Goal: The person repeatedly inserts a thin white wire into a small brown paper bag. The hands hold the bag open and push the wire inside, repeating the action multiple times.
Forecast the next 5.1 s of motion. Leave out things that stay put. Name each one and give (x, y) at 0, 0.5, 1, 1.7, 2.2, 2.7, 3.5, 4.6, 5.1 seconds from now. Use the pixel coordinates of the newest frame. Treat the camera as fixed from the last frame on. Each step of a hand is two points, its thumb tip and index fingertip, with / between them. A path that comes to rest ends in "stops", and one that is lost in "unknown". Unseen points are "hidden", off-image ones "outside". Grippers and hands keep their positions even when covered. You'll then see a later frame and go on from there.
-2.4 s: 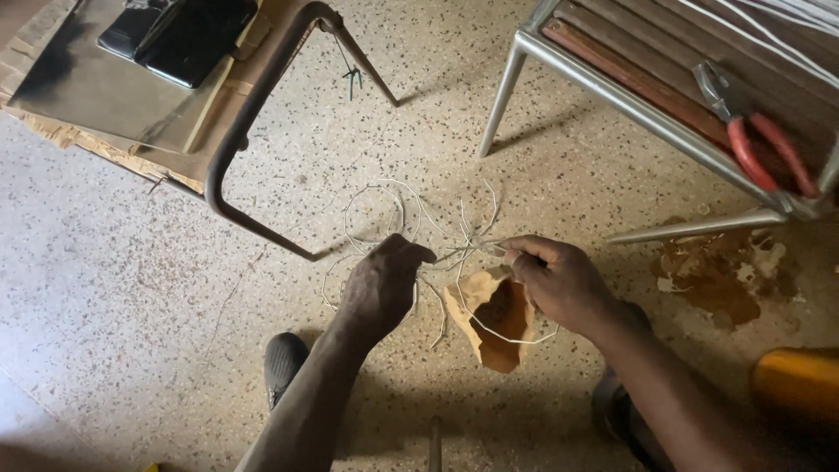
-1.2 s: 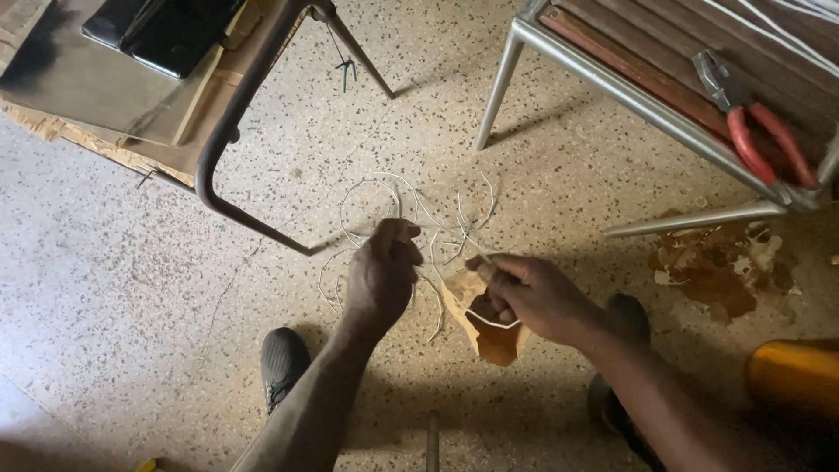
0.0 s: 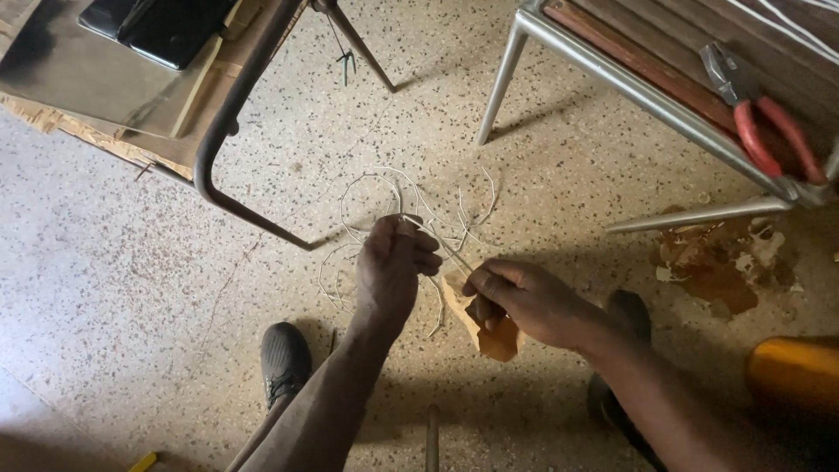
thin white wire: (450, 249) (465, 234) (467, 255) (473, 259) (479, 268) (466, 253) (474, 259) (484, 253) (485, 267)
left hand: (402, 228)/(417, 226) (404, 222)/(417, 226) (439, 257)/(446, 257) (430, 259)/(440, 264) (457, 271)/(467, 271) (423, 240)/(438, 240) (443, 260)/(453, 253) (429, 252)/(439, 248) (464, 269)/(473, 269)
right hand: (482, 274)/(470, 296) (514, 248)/(508, 257) (508, 262)/(500, 268) (513, 262)/(507, 271) (504, 270)/(500, 279) (485, 278)/(480, 304) (494, 268)/(505, 304) (515, 251)/(515, 282) (508, 260)/(502, 282)

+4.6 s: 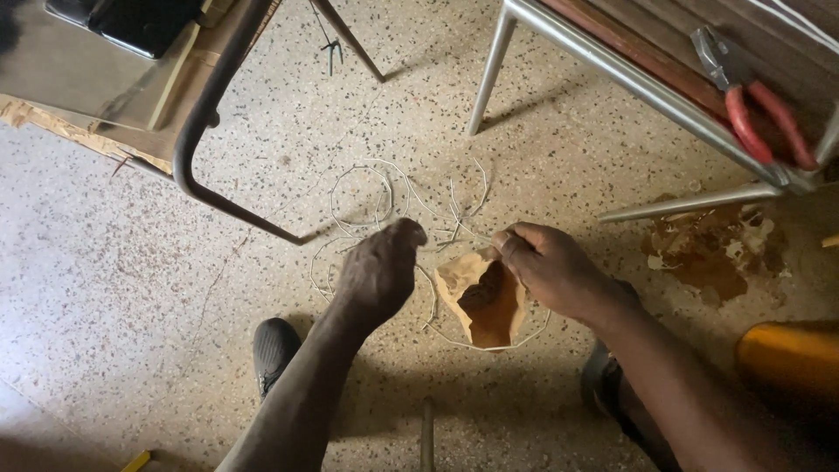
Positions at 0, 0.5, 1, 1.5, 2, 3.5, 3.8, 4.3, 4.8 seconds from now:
thin white wire: (472, 240) (474, 254) (479, 262) (511, 247) (493, 252) (475, 248) (477, 251) (489, 240) (482, 269)
left hand: (416, 240)/(427, 235) (452, 257)/(462, 256) (431, 281)/(454, 282) (485, 310)/(489, 289) (487, 277)/(491, 274) (444, 249)/(454, 245) (445, 254)/(453, 255) (429, 251)/(434, 250) (466, 274)/(473, 276)
right hand: (504, 237)/(504, 269) (497, 247)/(491, 269) (509, 241)/(503, 249) (531, 230)/(527, 233) (513, 244)/(512, 240) (509, 257)/(500, 262) (510, 252)/(504, 262) (518, 247)/(514, 254) (503, 262)/(498, 268)

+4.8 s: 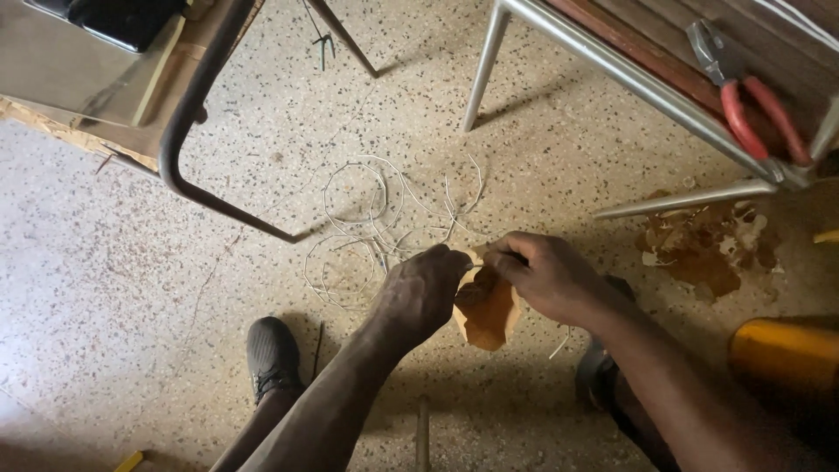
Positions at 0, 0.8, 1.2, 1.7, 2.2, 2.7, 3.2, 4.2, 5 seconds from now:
thin white wire: (477, 265) (469, 241) (475, 258) (465, 252) (463, 254) (471, 236) (477, 245) (479, 271) (485, 246)
left hand: (461, 271)/(468, 272) (424, 236)/(430, 231) (456, 263)/(465, 255) (443, 245)/(448, 244) (418, 238)/(430, 235) (438, 247)/(452, 241) (415, 242)/(428, 236) (443, 287)/(452, 291) (405, 237)/(413, 235)
right hand: (499, 259)/(493, 264) (505, 246)/(500, 267) (501, 255)/(491, 266) (493, 254)/(496, 285) (500, 248)/(500, 269) (504, 245)/(498, 265) (503, 240)/(492, 254) (506, 260)/(483, 256) (511, 258)/(501, 254)

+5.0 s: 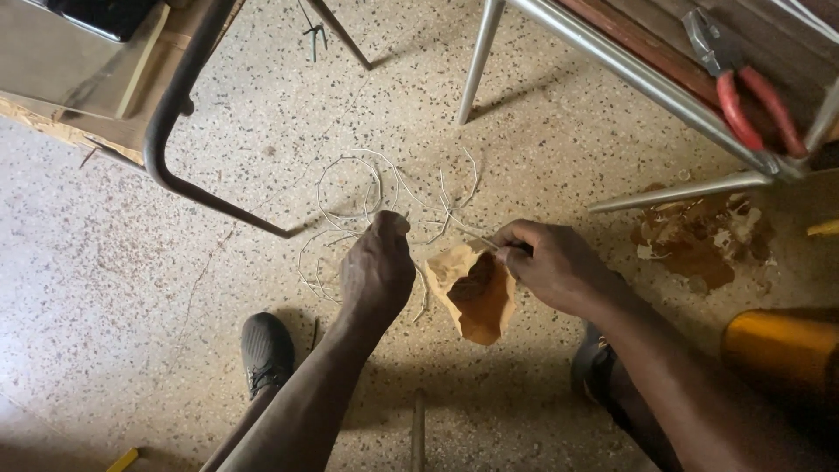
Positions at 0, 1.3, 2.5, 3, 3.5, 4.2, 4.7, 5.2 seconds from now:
thin white wire: (482, 240) (491, 269) hidden hidden hidden hidden hidden hidden
coiled thin white wire: (351, 182) (351, 182) (374, 203) (389, 180) (420, 215) (423, 217) (416, 219) (414, 219)
left hand: (402, 230)/(410, 228) (466, 282)/(476, 281) (364, 244)/(367, 240) (349, 222)/(365, 213) (363, 246)/(354, 210) (374, 224)/(391, 210) (381, 227)/(392, 211) (371, 260)/(399, 232)
right hand: (508, 251)/(499, 247) (508, 275)/(509, 283) (496, 262)/(488, 251) (482, 250)/(472, 221) (452, 264)/(447, 265) (493, 215)/(491, 204) (440, 274)/(439, 288) (469, 266)/(465, 290)

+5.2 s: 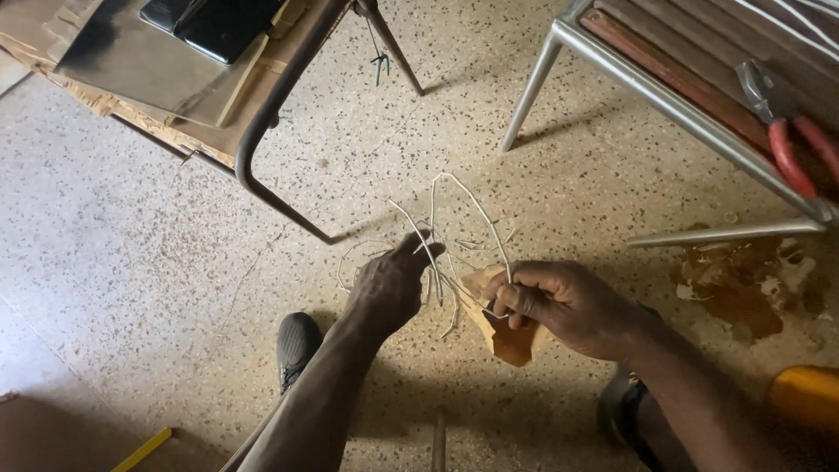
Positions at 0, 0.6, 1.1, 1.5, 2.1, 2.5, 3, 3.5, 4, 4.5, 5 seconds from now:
coiled thin white wire: (459, 243) (460, 245) (493, 234) (476, 249) (506, 241) (496, 228) (486, 254) (478, 267) (459, 293) (477, 282) (477, 277)
left hand: (411, 280)/(439, 256) (425, 277)/(428, 274) (403, 262)/(413, 264) (432, 262)/(444, 244) (456, 270)/(471, 264) (433, 265)/(450, 248) (441, 298)/(469, 288) (427, 245)/(437, 233) (422, 242)/(436, 236) (438, 248)/(454, 230) (435, 242)/(452, 233)
right hand: (506, 289)/(500, 311) (512, 279)/(510, 305) (521, 266)/(519, 286) (472, 321)/(481, 324) (539, 220)/(531, 230) (546, 217)/(551, 261) (499, 250)/(517, 222) (525, 232)/(510, 238) (506, 257)/(491, 265) (507, 257)/(495, 270) (493, 273)/(477, 280)

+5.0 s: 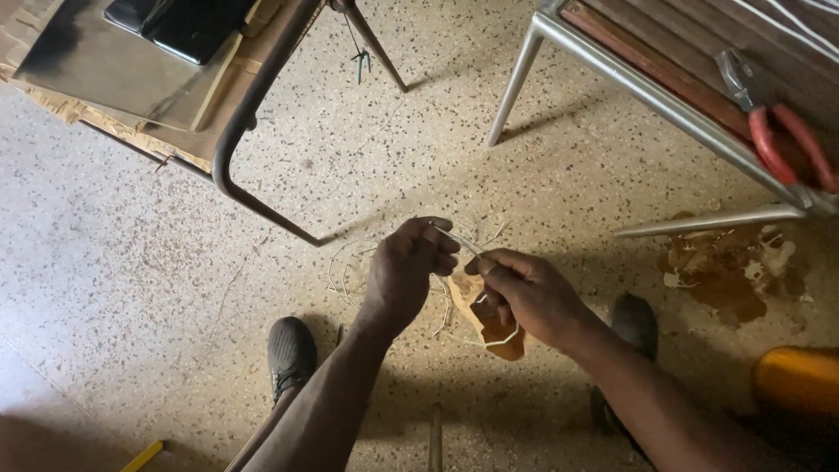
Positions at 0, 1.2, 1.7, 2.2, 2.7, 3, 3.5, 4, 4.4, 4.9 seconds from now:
coiled thin white wire: (472, 275) (480, 276) (481, 276) (484, 283) (485, 278) (489, 287) (473, 249) (523, 259) (546, 243) (548, 267)
left hand: (428, 238)/(445, 228) (453, 248)/(460, 245) (460, 249)/(472, 246) (456, 255)/(463, 256) (453, 246)/(457, 245) (469, 271)/(480, 269) (408, 215)/(421, 216) (451, 271)/(456, 272) (498, 321)/(494, 310) (479, 259)/(484, 254)
right hand: (488, 268)/(472, 276) (498, 264)/(486, 271) (491, 268)/(475, 273) (493, 268)/(477, 269) (500, 270)/(493, 277) (491, 282)/(479, 277) (523, 242)/(502, 254) (551, 213)/(538, 225) (573, 216)/(561, 229) (570, 230)/(555, 244)

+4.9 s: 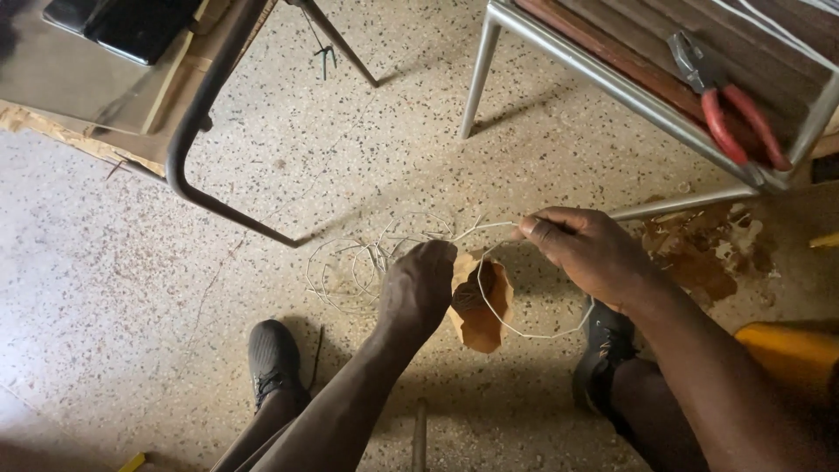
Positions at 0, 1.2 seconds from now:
coiled thin white wire: (514, 262) (537, 268)
left hand: (448, 257)/(454, 252) (454, 297)/(458, 273)
right hand: (533, 223)/(521, 239) (570, 278)/(554, 286)

